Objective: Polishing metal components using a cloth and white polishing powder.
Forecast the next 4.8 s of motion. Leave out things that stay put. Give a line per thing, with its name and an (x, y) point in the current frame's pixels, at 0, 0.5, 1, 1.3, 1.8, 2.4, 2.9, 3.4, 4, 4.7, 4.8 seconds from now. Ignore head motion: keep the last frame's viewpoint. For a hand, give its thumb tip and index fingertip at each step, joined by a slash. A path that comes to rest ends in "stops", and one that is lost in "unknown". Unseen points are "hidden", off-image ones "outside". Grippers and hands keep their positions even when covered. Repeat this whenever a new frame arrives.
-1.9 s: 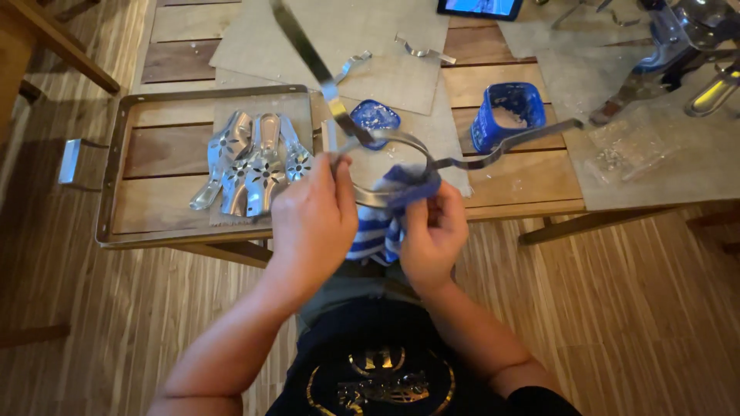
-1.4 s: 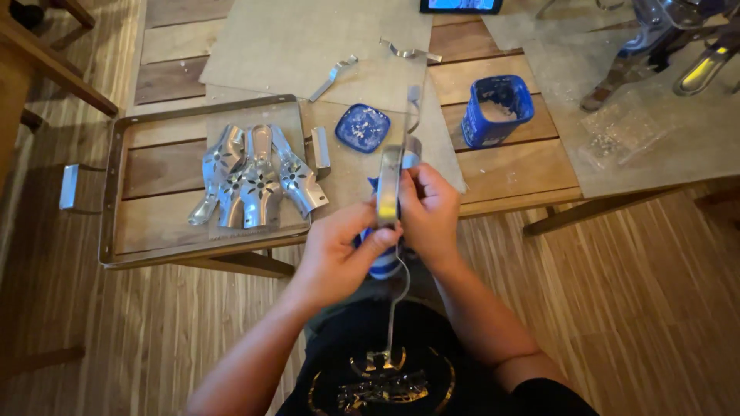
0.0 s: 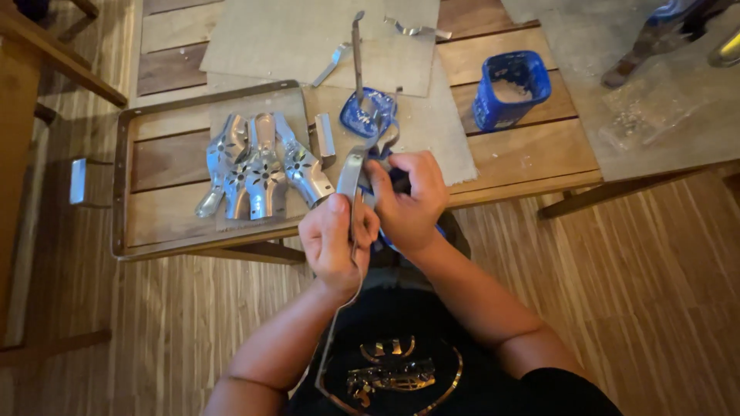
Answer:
three-legged metal ring stand: (356, 185) (303, 170) (355, 197) (351, 200) (361, 205) (350, 198) (346, 210) (346, 207) (346, 173) (266, 150) (255, 155)
blue and white striped cloth: (391, 185) (397, 206) (382, 198) (381, 192) (386, 188) (380, 183) (373, 197) (370, 195) (378, 197) (467, 170) (474, 165)
left hand: (333, 201)/(358, 239) (247, 150)/(268, 201) (314, 177)/(334, 230) (316, 173)/(327, 228) (338, 195)/(355, 240) (324, 217)/(341, 260) (310, 188)/(323, 244) (308, 185)/(322, 240) (306, 188)/(346, 189) (183, 165)/(231, 198) (171, 161)/(215, 195)
right hand: (374, 162)/(391, 163) (408, 163)/(402, 158) (370, 172)/(381, 157) (374, 175)/(375, 156) (381, 189)/(392, 156) (362, 199)/(382, 158) (369, 173)/(373, 160) (368, 178)/(373, 163) (372, 160)/(378, 146) (546, 118)/(508, 111) (557, 115)/(522, 107)

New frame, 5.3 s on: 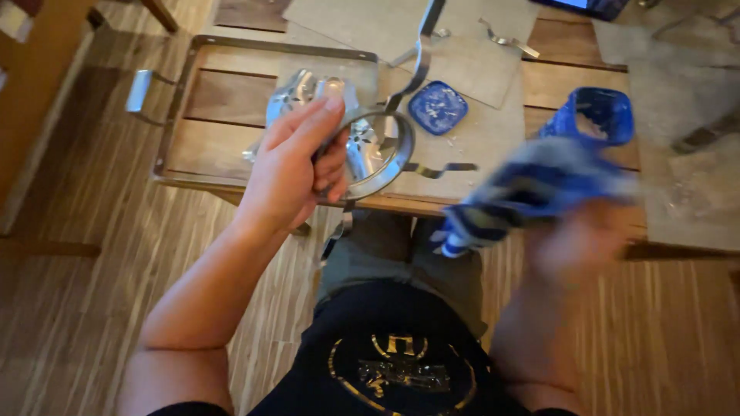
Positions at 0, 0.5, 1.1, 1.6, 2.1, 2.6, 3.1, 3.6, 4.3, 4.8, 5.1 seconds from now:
three-legged metal ring stand: (368, 154) (431, 165) (411, 138) (349, 151) (373, 150) (372, 185) (369, 177) (381, 186) (394, 194) (401, 206) (402, 216)
blue and white striped cloth: (532, 191) (443, 199) (441, 213) (487, 209) (412, 204) (409, 202) (411, 206) (398, 210) (405, 200) stops
left hand: (333, 100)/(340, 136) (382, 158)/(406, 152) (404, 189)/(406, 180) (313, 108)/(324, 146) (323, 125)/(360, 163) (326, 152)/(336, 200) (334, 140)/(334, 187) (344, 152)/(354, 199) (364, 160)/(366, 210) (388, 196)/(394, 207) (394, 208)/(395, 219)
right hand: (585, 183)/(563, 162) (457, 150)/(455, 153) (455, 147)/(450, 162) (508, 177)/(500, 165) (411, 156)/(416, 175) (397, 161)/(418, 160) (405, 170)/(424, 162) (396, 172)/(400, 157) (412, 172)/(414, 156) (403, 207)/(404, 186) (402, 211)/(407, 203)

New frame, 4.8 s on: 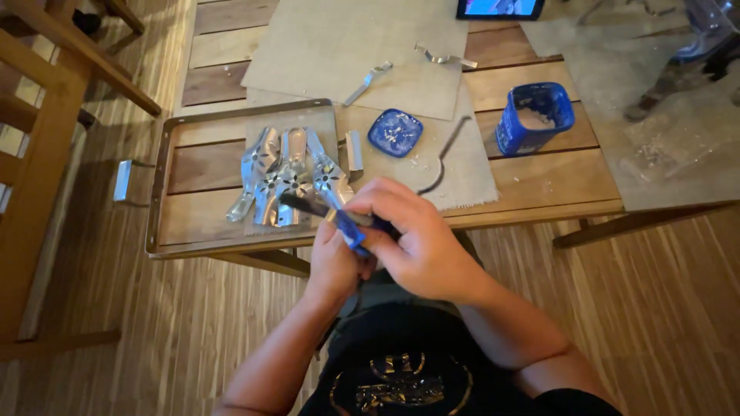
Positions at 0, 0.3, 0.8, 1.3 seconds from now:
three-legged metal ring stand: (364, 231) (369, 240) (366, 248) (374, 250)
blue and white striped cloth: (361, 231) (357, 231) (359, 244) (422, 221)
left hand: (358, 223)/(365, 233) (368, 234)/(372, 243) (344, 226)/(355, 240) (341, 225)/(336, 268)
right hand: (354, 233)/(350, 214) (355, 237)/(358, 229) (362, 241)/(354, 221) (436, 180)/(424, 175)

